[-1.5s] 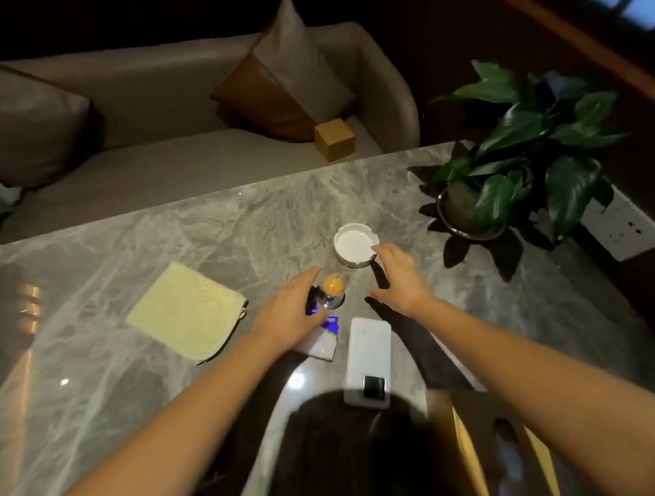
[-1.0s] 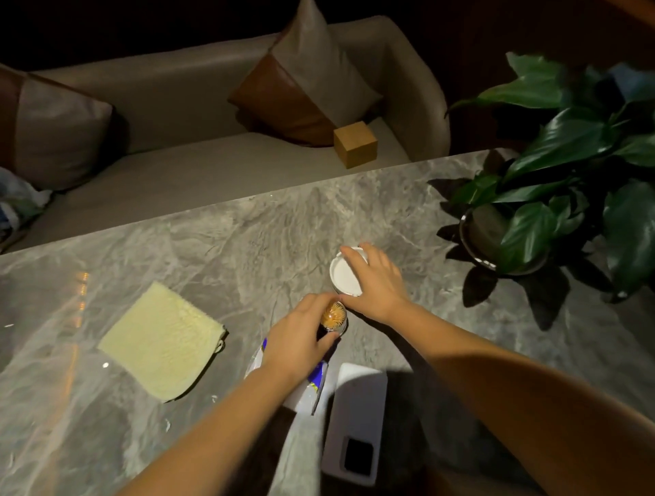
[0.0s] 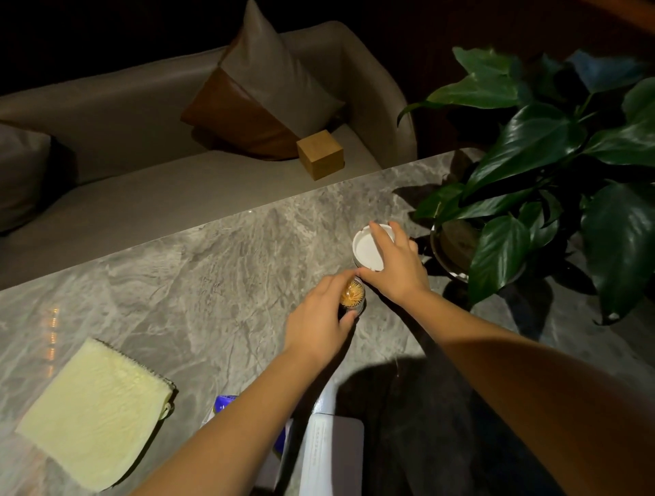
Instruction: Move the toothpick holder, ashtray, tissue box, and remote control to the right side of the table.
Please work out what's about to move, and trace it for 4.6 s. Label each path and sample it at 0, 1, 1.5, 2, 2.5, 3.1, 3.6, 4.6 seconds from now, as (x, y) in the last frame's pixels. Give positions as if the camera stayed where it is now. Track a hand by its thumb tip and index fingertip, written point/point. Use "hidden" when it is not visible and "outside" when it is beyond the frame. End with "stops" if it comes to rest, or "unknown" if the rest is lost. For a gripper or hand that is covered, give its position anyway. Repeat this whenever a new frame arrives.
clear toothpick holder: (353, 296) (342, 284) stops
blue and white tissue pack: (246, 435) (246, 435) (260, 450) (283, 422) (375, 356) (388, 335) (391, 335) (382, 343)
white remote control: (333, 456) (333, 456) (325, 471) (356, 416) (432, 351) (435, 335) (437, 337) (477, 389)
left hand: (354, 308)/(356, 267) (304, 411)/(296, 343) (259, 482)/(258, 406) (291, 452)/(266, 390) (399, 372)/(345, 343) (404, 336)/(355, 327) (410, 337)/(358, 325) (315, 446)/(273, 374)
right hand: (358, 268)/(373, 222) (385, 299)/(406, 262) (293, 476)/(332, 400) (337, 418)/(365, 354) (417, 355)/(432, 298) (423, 339)/(432, 282) (423, 338)/(433, 281) (372, 436)/(366, 363)

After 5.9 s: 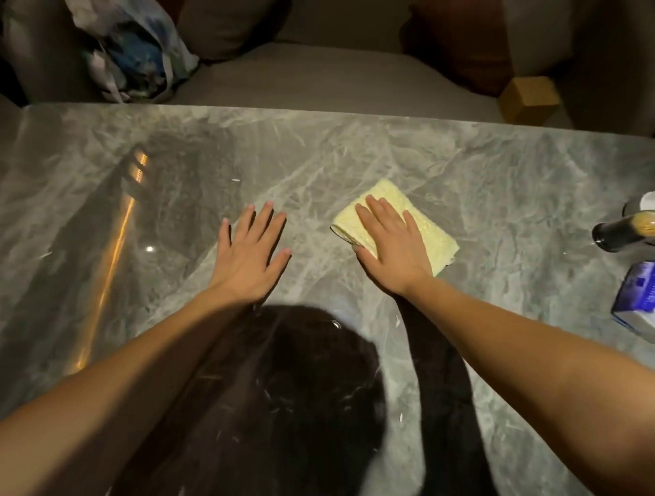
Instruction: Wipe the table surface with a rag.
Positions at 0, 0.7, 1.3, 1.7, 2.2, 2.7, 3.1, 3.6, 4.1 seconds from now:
yellow folded rag: (396, 228) (298, 149) (315, 270) (350, 191) (327, 257) (421, 203) (448, 277) (324, 297) (219, 279)
left hand: (288, 246)/(280, 209) (210, 230)/(199, 205) (229, 246)/(231, 220) (231, 241)/(232, 215) (231, 240)/(231, 209) (265, 230)/(267, 202) (264, 230)/(267, 201) (240, 245)/(245, 215) (88, 305)/(86, 272)
right hand: (357, 242)/(361, 204) (275, 154)/(264, 134) (290, 296)/(275, 283) (307, 196)/(315, 170) (299, 299)/(278, 261) (389, 226)/(383, 191) (415, 281)/(409, 253) (284, 292)/(283, 265) (180, 309)/(172, 286)

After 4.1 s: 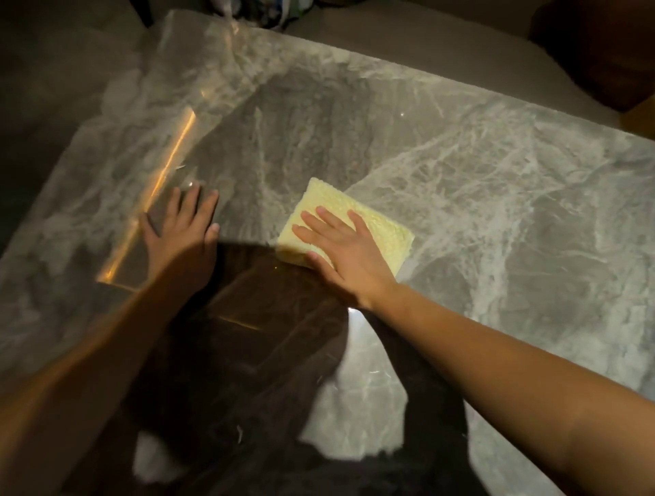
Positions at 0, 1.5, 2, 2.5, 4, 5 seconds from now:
yellow folded rag: (345, 232) (249, 314) (270, 200) (180, 231) (207, 385) (301, 397)
left hand: (213, 224)/(214, 193) (146, 292)/(147, 254) (146, 287)/(120, 253) (116, 277)/(92, 250) (271, 373)/(267, 324) (354, 380)/(336, 331)
right hand: (307, 251)/(295, 227) (229, 372)/(200, 335) (227, 231)/(233, 181) (153, 284)/(127, 248) (509, 321)/(518, 282) (509, 321)/(518, 282)

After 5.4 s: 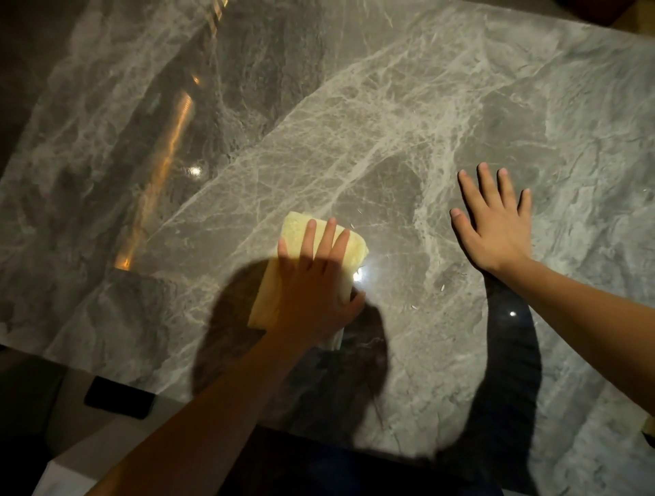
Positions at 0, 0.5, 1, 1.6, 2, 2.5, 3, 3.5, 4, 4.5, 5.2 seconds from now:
yellow folded rag: (308, 278) (229, 284) (185, 354) (318, 311) (364, 261) (380, 257) (399, 268) (419, 295) (432, 288) (436, 209) (452, 152)
left hand: (356, 287)/(343, 238) (255, 287)/(263, 261) (213, 337)/(208, 321) (337, 293)/(307, 268) (384, 233)/(347, 211) (416, 254)/(403, 214) (423, 268)/(423, 225) (432, 286)/(439, 251) (465, 279)/(460, 247) (464, 197)/(461, 176) (465, 157)/(456, 115)
right hand: (457, 208)/(466, 172) (456, 208)/(466, 173) (457, 208)/(466, 173) (456, 208)/(466, 172) (456, 208)/(466, 173) (459, 206)/(467, 174) (464, 203)/(466, 173) (488, 215)/(482, 189) (490, 211)/(481, 192) (488, 211)/(484, 187) (476, 147)/(475, 131)

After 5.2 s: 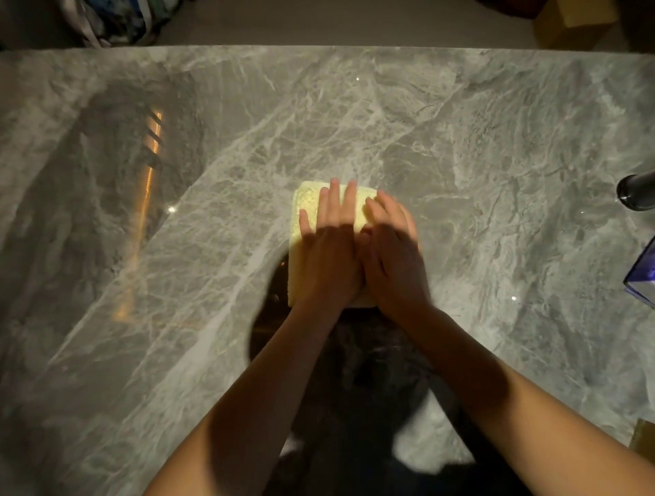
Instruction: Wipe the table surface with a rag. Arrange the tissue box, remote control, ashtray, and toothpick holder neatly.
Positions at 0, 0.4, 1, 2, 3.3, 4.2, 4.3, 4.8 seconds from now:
yellow folded rag: (338, 241) (342, 238) (283, 253) (254, 247) (232, 242) stops
left hand: (364, 230)/(347, 186) (172, 254)/(154, 222) (162, 252)/(151, 226) (232, 235)/(228, 198) (351, 295)/(339, 198) outside outside outside
right hand: (365, 228)/(369, 201) (289, 253)/(303, 205) (221, 264)/(235, 217) (234, 238)/(248, 197) (377, 307)/(399, 233) outside outside outside

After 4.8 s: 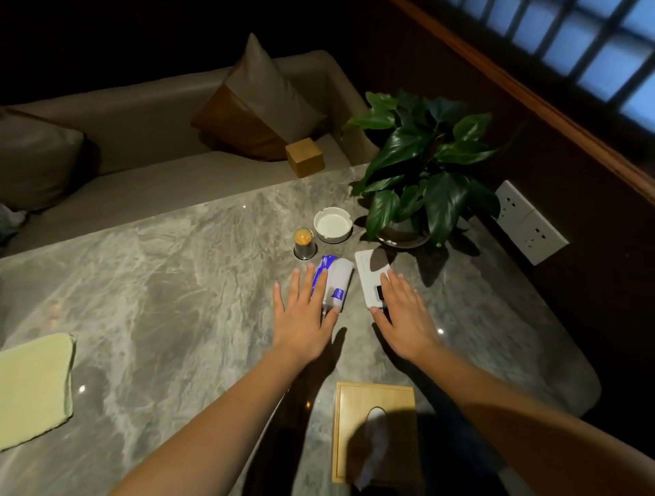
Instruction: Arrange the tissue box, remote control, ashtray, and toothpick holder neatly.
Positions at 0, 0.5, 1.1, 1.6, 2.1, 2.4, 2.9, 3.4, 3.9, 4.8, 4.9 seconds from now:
clear toothpick holder: (304, 243) (304, 243) (304, 243) (304, 243) (304, 243) (304, 243) (304, 243) (304, 244) (308, 250) (323, 279) (325, 283)
white round ashtray: (333, 224) (333, 224) (333, 224) (333, 224) (333, 224) (333, 224) (333, 224) (327, 223) (339, 221) (349, 217) (349, 217)
blue and white tissue pack: (333, 281) (333, 281) (336, 276) (341, 284) (355, 279) stops
white remote control: (372, 276) (372, 276) (368, 271) (370, 277) (384, 270) (390, 267) (382, 241) (388, 253) stops
left hand: (337, 302)/(321, 264) (342, 303)/(313, 269) (347, 287)/(317, 269) (344, 304)/(323, 285) (357, 299)/(338, 280) (363, 299)/(343, 277) (337, 281)/(326, 270) (311, 253)/(289, 233) (316, 257)/(304, 242) (331, 294)/(324, 271) (332, 297)/(326, 276)
right hand: (373, 303)/(385, 270) (368, 308)/(394, 273) (361, 298)/(378, 265) (377, 283)/(374, 265) (391, 283)/(386, 262) (396, 280)/(391, 259) (382, 262)/(382, 257) (319, 247)/(332, 203) (329, 240)/(344, 201) (348, 257)/(351, 226) (352, 272)/(342, 241)

